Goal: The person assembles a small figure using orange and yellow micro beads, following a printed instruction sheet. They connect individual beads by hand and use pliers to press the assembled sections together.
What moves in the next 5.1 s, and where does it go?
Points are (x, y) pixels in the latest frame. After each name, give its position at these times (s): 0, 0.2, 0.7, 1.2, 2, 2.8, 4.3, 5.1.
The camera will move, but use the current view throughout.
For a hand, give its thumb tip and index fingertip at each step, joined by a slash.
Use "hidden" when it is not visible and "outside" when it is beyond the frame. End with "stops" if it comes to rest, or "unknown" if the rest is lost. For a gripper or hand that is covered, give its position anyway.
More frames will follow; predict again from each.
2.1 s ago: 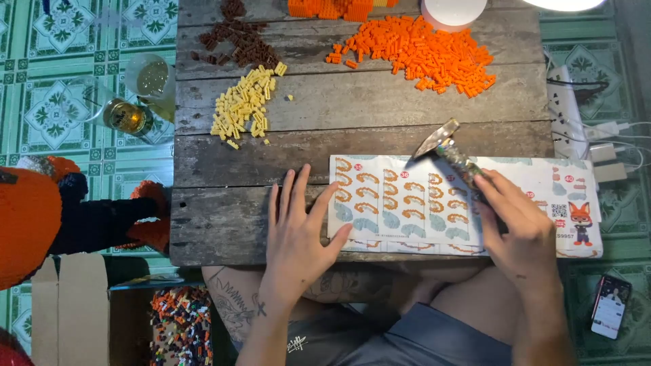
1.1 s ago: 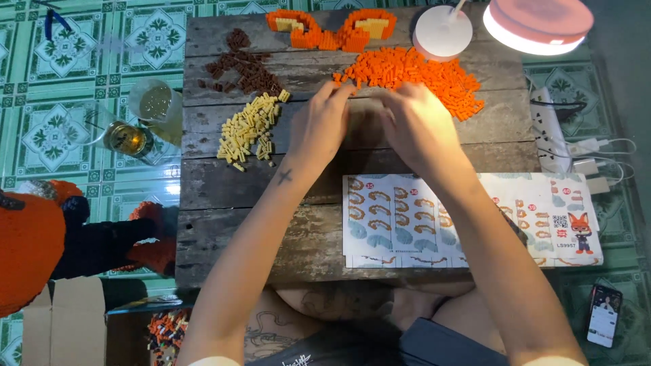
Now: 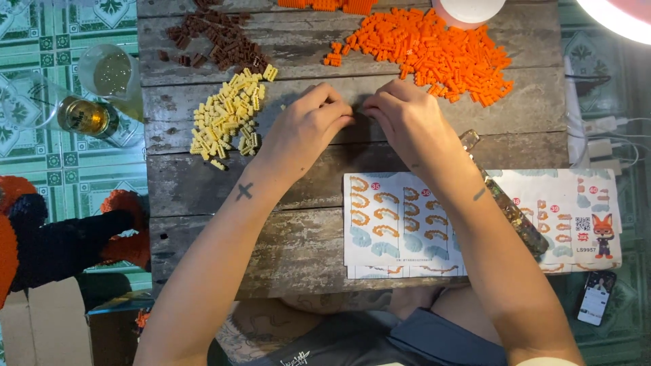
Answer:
orange micro-brick assembly: hidden hidden (356, 122) (356, 124) (352, 120) (350, 103) (357, 121) (356, 124)
left hand: (347, 114)/(348, 117) (346, 114)/(350, 118) (345, 125)/(350, 121) (345, 125)/(349, 122) (346, 123)/(350, 118) (344, 102)/(341, 91) (348, 115)/(351, 95) (352, 119)/(349, 103)
right hand: (374, 112)/(372, 108) (376, 120)/(372, 113) (371, 131)/(368, 124) (368, 132)/(366, 125) (366, 134)/(363, 125) (338, 64)/(337, 59) (366, 117)/(368, 103) (365, 126)/(363, 112)

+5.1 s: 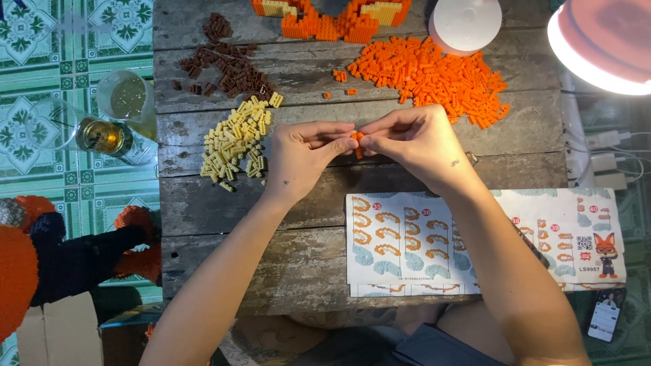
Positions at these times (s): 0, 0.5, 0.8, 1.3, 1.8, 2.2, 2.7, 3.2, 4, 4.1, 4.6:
orange micro-brick assembly: (357, 143) (358, 145) (351, 139) (347, 131) (352, 130) (349, 129) (350, 131) (350, 130) (349, 125) stops
small orange micro brick: (351, 91) (351, 91) (351, 91) (358, 97) (360, 125) hidden hidden hidden hidden hidden hidden
right hand: (366, 145)/(364, 131) (363, 147)/(364, 134) (374, 105)/(362, 88) (369, 104)/(361, 90) (365, 133)/(364, 122) (364, 131)/(362, 123) (363, 131)/(362, 122) (363, 134)/(363, 124) (363, 130)/(364, 120) (362, 131)/(363, 121) (357, 128)/(357, 119)

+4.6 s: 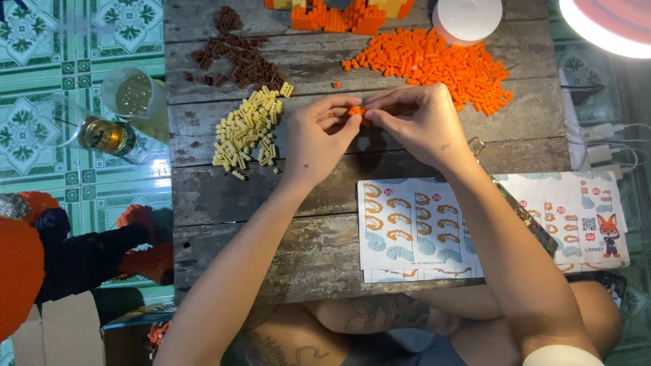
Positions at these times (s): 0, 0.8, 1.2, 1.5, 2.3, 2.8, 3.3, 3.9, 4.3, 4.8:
orange micro-brick assembly: (357, 111) (352, 113) (357, 117) (364, 120) (364, 118) (364, 118) (362, 115) (361, 115) (357, 130) (356, 130)
left hand: (358, 117)/(361, 101) (351, 122)/(356, 108) (354, 129)/(361, 105) (361, 128)/(363, 108) (360, 122)/(359, 102) (362, 123)/(359, 103) (362, 119)/(358, 101) (360, 121)/(357, 102) (357, 132)/(365, 120) (357, 139)/(366, 140)
right hand: (367, 116)/(368, 107) (364, 62)/(364, 60) (388, 111)/(386, 102) (388, 123)/(386, 113) (381, 130)/(382, 121) (379, 132)/(379, 121) (375, 132)/(377, 120) (373, 131)/(374, 120) (403, 112)/(401, 104) (400, 83)/(402, 70)

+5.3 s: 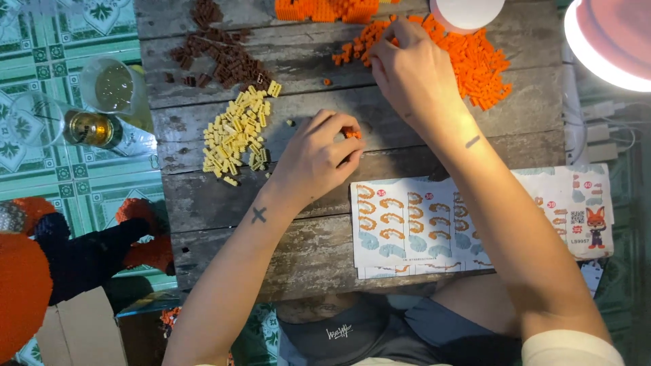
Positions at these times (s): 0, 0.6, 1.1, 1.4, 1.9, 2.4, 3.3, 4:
orange micro-brick assembly: (352, 133) (360, 136) (364, 144) stops
left hand: (356, 149)/(359, 147) (361, 157)/(362, 151) stops
right hand: (379, 57)/(383, 52) (393, 121)/(386, 114) (403, 160)/(401, 150) (403, 161)/(396, 150) (384, 164)/(382, 163) (381, 161)/(381, 160) (376, 71)/(374, 65) (409, 147)/(405, 143)

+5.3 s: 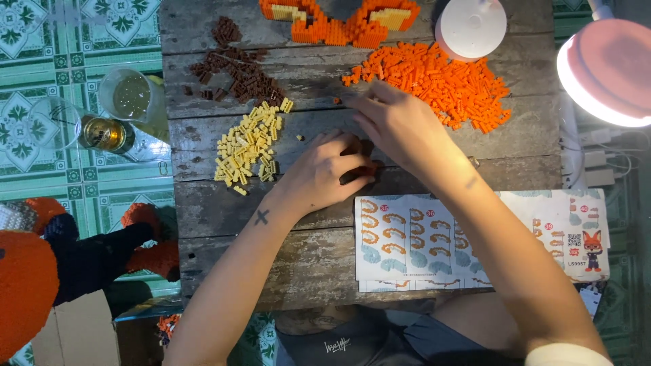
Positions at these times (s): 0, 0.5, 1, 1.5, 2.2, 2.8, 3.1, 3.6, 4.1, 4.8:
tiny orange micro brick: (337, 101) (391, 146) hidden hidden hidden hidden hidden hidden hidden hidden
left hand: (368, 178)/(370, 167) (375, 177)/(371, 169) (376, 177)/(376, 168) (372, 170)/(372, 164) (372, 166)/(375, 160) (372, 163)/(375, 159) (365, 162)/(371, 157) stops
right hand: (357, 116)/(358, 109) (395, 154)/(399, 152) (409, 177)/(404, 174) (402, 173)/(404, 173) (392, 156)/(392, 156) (389, 164)/(388, 161) (407, 154)/(405, 149) (394, 165)/(395, 161) (387, 164)/(391, 163) (387, 165)/(389, 165)

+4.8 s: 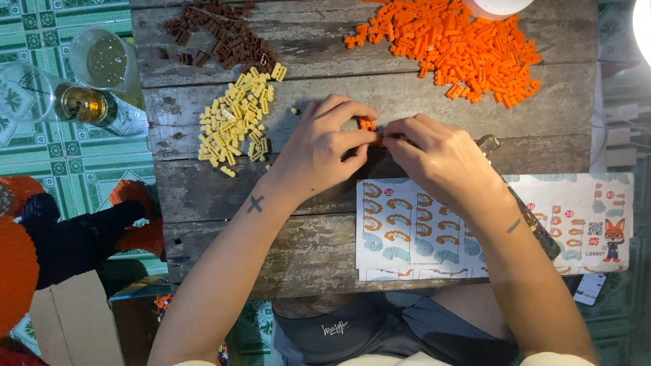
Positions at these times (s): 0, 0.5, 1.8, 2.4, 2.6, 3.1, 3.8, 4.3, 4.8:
right hand: (393, 142)/(395, 142) (408, 143)/(399, 143) (424, 109)/(421, 100) (405, 140)/(405, 137) (401, 140)/(400, 138) (399, 140)/(399, 137) (401, 138)/(398, 140) (400, 143)/(397, 139) (406, 49)/(410, 36)

